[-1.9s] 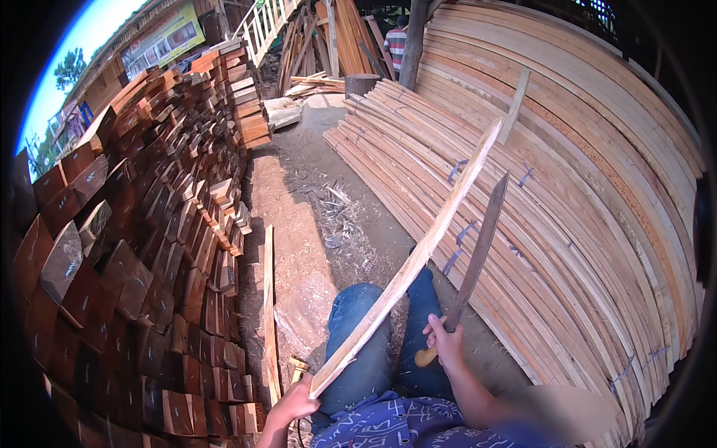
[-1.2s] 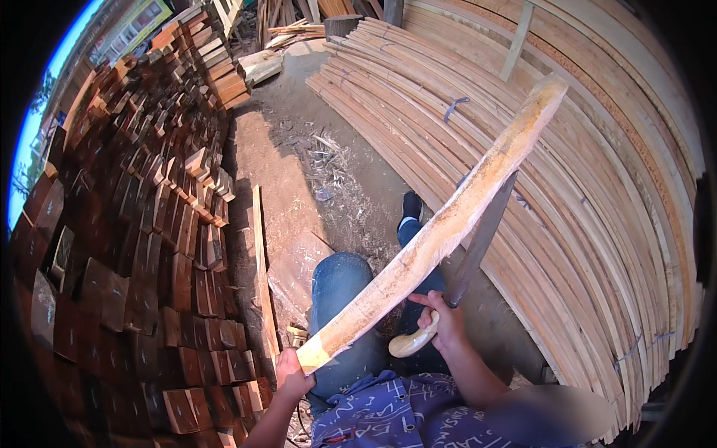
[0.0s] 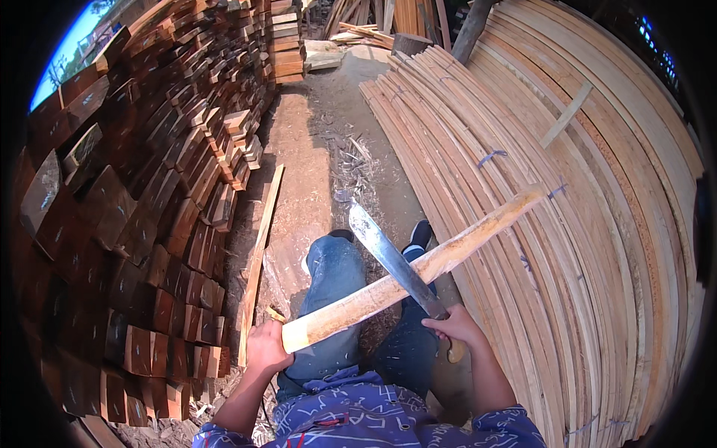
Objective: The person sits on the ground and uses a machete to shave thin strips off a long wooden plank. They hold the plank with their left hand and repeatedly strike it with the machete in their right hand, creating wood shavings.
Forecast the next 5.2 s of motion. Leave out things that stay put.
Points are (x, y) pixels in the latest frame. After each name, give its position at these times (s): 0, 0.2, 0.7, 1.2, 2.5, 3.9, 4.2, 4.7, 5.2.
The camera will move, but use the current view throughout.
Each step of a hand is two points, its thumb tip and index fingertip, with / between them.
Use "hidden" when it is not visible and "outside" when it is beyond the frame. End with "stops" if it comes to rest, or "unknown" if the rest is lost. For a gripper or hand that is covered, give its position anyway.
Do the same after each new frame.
long pale wooden plank: (417, 273) (426, 273) (436, 244) (423, 263) (414, 270) (424, 267) (416, 273) (420, 269) (423, 265)
machete with wooden handle: (399, 267) (414, 268) (348, 282) (437, 251) (426, 243) (464, 247) (417, 262) (429, 259) (460, 226)
left hand: (287, 345)/(280, 334) (286, 356)/(279, 340) (288, 350)/(278, 334) (280, 356)/(270, 341) (275, 355)/(267, 342) (273, 350)/(268, 338) stops
right hand: (425, 325)/(436, 329) (442, 328)/(452, 332) (396, 324)/(402, 321) (441, 324)/(446, 328) (438, 311)/(443, 307) (441, 324)/(446, 326) (429, 333)/(434, 334) (426, 337)/(432, 336) (432, 315)/(436, 312)

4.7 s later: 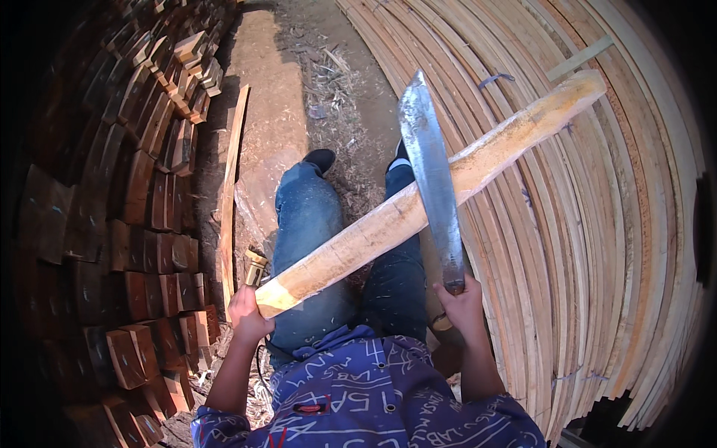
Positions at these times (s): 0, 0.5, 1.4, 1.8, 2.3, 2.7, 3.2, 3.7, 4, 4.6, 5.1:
long pale wooden plank: (423, 202) (426, 196) (421, 198) (424, 193) (424, 190) (419, 197) (418, 198) (428, 191) (425, 198) (426, 197) (426, 183)
machete with wooden handle: (437, 193) (482, 160) (425, 186) (502, 180) (485, 179) (339, 251) (429, 176) (448, 168) (447, 175) (483, 179) (443, 179)
right hand: (435, 284)/(441, 283) (446, 264)/(450, 260) (429, 281)/(438, 283) (452, 269)/(461, 273) (445, 272)/(455, 275) (397, 311)/(402, 301) (416, 274)/(422, 269) (429, 268)/(435, 266) (430, 274)/(438, 273) (439, 274)/(444, 270) (425, 277)/(430, 273)

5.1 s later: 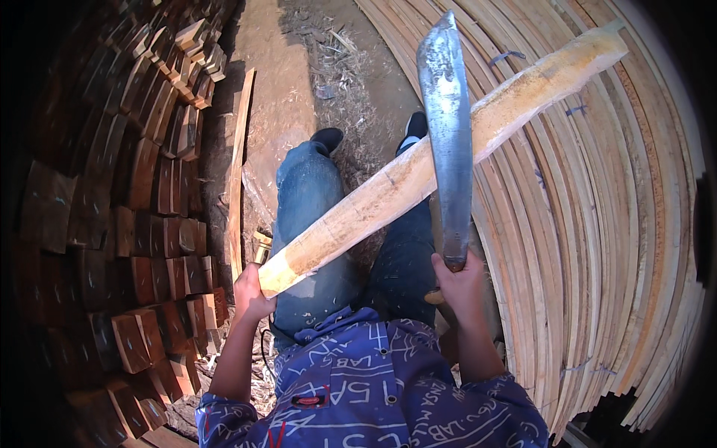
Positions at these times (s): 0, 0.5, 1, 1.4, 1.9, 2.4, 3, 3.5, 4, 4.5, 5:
long pale wooden plank: (435, 160) (435, 157) (434, 159) (437, 164) (433, 150) (441, 165) (432, 173) (426, 175) (425, 174) (416, 199) (427, 189)
machete with wooden handle: (451, 155) (419, 152) (462, 136) (480, 136) (462, 126) (505, 150) (376, 203) (449, 141) (443, 146) (356, 192) (347, 193)
right hand: (433, 257)/(438, 253) (427, 250)/(435, 249) (438, 243)/(443, 239) (443, 247)/(448, 239) (436, 240)/(441, 233) (447, 250)/(453, 246) (427, 272)/(432, 262) (447, 242)/(452, 237) (437, 247)/(450, 237) (410, 243)/(427, 224) (394, 263)/(418, 259)

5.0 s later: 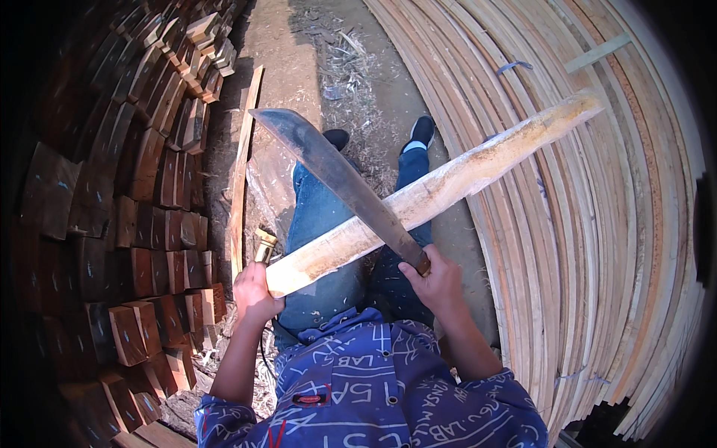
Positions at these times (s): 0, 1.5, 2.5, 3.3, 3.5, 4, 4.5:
machete with wooden handle: (354, 194) (367, 214) (412, 171) (430, 178) (455, 166) (461, 152) (458, 160)
right hand: (398, 265)/(422, 262) (431, 265)/(459, 260) (427, 256)/(442, 267) (438, 254)/(428, 288) (441, 269)/(445, 279) (444, 247)/(448, 256) (429, 251)/(438, 263)

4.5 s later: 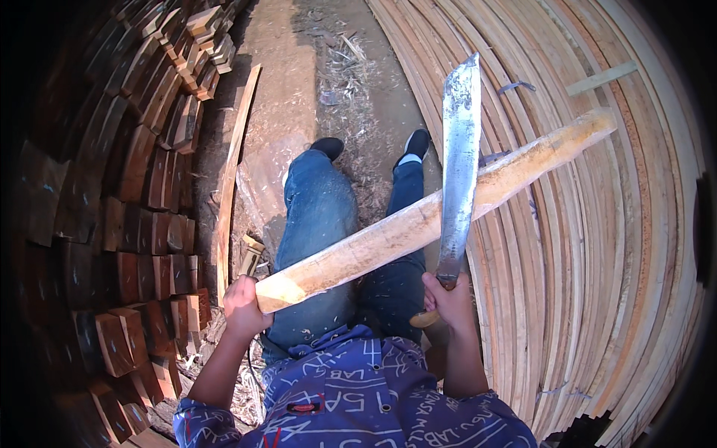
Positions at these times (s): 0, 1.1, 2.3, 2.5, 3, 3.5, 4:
long pale wooden plank: (437, 214) (431, 215) (424, 218) (427, 216) (426, 195) (416, 197) (411, 197)
machete with wooden handle: (458, 185) (389, 202) (456, 199) (448, 187) (394, 168) (351, 222) (338, 210)
right hand: (422, 274)/(431, 286) (403, 295)/(411, 299) (417, 267)/(420, 282) (425, 262)/(425, 272) (435, 250)/(441, 254) (423, 256)/(428, 247) (411, 251)/(419, 251)

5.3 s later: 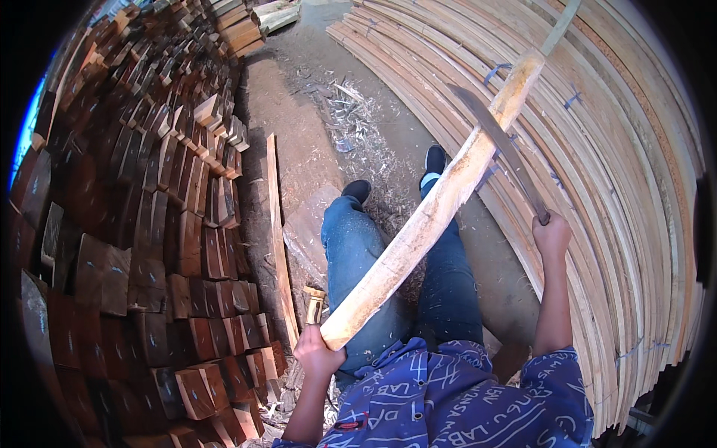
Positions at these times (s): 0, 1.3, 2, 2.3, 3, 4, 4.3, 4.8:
long pale wooden plank: (441, 204) (441, 202) (452, 202) (441, 187) (448, 210) (447, 222) (450, 211) (458, 207)
machete with wooden handle: (510, 155) (418, 246) (526, 198) (493, 202) (459, 186) (405, 215) (453, 170) (484, 162)
right hand: (536, 220)/(541, 222) (489, 251)/(497, 246) (521, 264)/(527, 275) (454, 280)/(464, 287) (451, 280)/(468, 282) (443, 274)/(449, 274) (454, 253)/(465, 262) (460, 247)/(468, 260)

